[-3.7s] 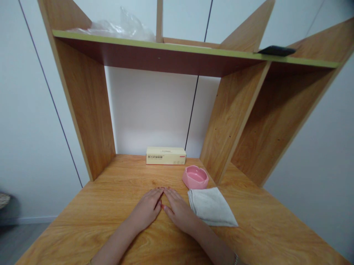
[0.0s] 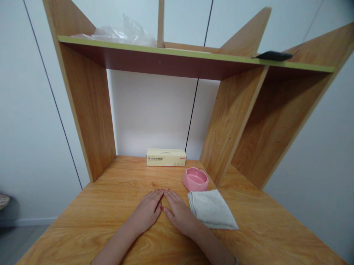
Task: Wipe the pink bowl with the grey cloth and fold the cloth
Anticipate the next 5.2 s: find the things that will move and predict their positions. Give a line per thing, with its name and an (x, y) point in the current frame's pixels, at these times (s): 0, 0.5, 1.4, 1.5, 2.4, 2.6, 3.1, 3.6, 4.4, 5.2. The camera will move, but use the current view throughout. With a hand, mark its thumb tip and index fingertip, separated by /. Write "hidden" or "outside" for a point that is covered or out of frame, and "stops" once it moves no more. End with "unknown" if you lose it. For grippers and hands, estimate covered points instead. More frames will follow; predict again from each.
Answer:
pink bowl: (196, 180) (196, 180) (196, 180) (196, 180) (196, 180) (196, 180) (196, 180) (195, 180) (134, 180) (134, 178)
light grey cloth: (212, 209) (212, 209) (212, 209) (212, 209) (212, 209) (212, 209) (212, 209) (212, 209) (212, 209) (213, 201)
left hand: (159, 205)/(165, 193) (159, 206)/(165, 193) (159, 205)/(166, 193) (159, 206)/(165, 193) (159, 206)/(165, 193) (159, 206)/(165, 193) (160, 206)/(165, 194) (160, 206)/(166, 194) (164, 217)/(174, 214) (181, 242)/(182, 242)

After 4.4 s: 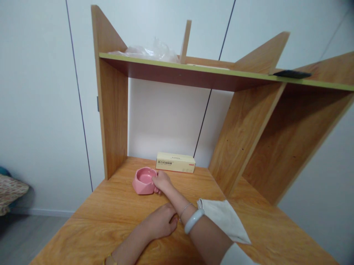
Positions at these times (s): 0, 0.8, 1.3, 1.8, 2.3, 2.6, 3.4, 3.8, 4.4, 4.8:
light grey cloth: (222, 219) (224, 211) (166, 202) (139, 210) stops
left hand: (175, 221)/(185, 220) (193, 248)/(193, 249) unknown
right hand: (153, 180)/(151, 185) (203, 222)/(197, 205) (146, 212)/(141, 195) (152, 190)/(151, 186) (185, 211)/(185, 196) stops

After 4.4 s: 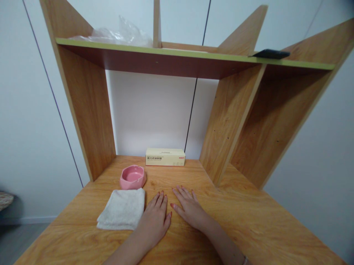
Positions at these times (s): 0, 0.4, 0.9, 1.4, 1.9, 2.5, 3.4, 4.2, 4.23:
pink bowl: (133, 177) (133, 177) (133, 177) (133, 177) (135, 177) (134, 179) (145, 175) (159, 190) (159, 190)
light grey cloth: (123, 209) (123, 209) (123, 209) (123, 209) (128, 210) (192, 190) (208, 153) (181, 182) (180, 182)
left hand: (169, 215)/(167, 199) (169, 214)/(167, 198) (168, 214)/(167, 198) (167, 212)/(167, 197) (130, 171)/(130, 162) (123, 178)/(122, 176) (136, 175)/(136, 173) (151, 185)/(148, 181) (151, 185)/(149, 181)

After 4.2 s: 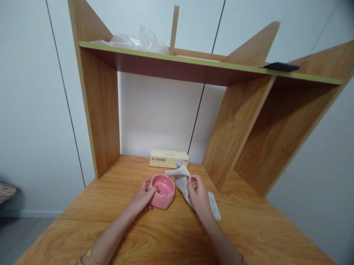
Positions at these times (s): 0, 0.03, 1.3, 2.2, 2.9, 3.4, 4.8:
pink bowl: (162, 191) (162, 191) (170, 195) (172, 197) (167, 190) (171, 193) (169, 192)
light grey cloth: (186, 185) (185, 185) hidden (192, 192) (185, 193) stops
left hand: (156, 186)/(153, 182) (157, 186)/(153, 182) (174, 200)/(169, 179) (174, 205)/(171, 180) (171, 200)/(163, 181) (175, 204)/(168, 181) (168, 202)/(166, 177)

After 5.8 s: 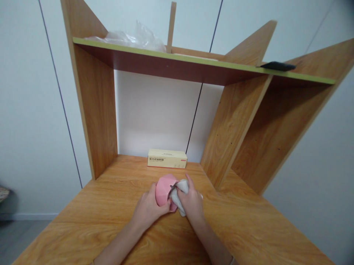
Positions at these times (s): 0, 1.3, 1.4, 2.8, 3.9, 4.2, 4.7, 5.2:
pink bowl: hidden (166, 189) (166, 192) (168, 189) (169, 194) (171, 194) (171, 195) (170, 189)

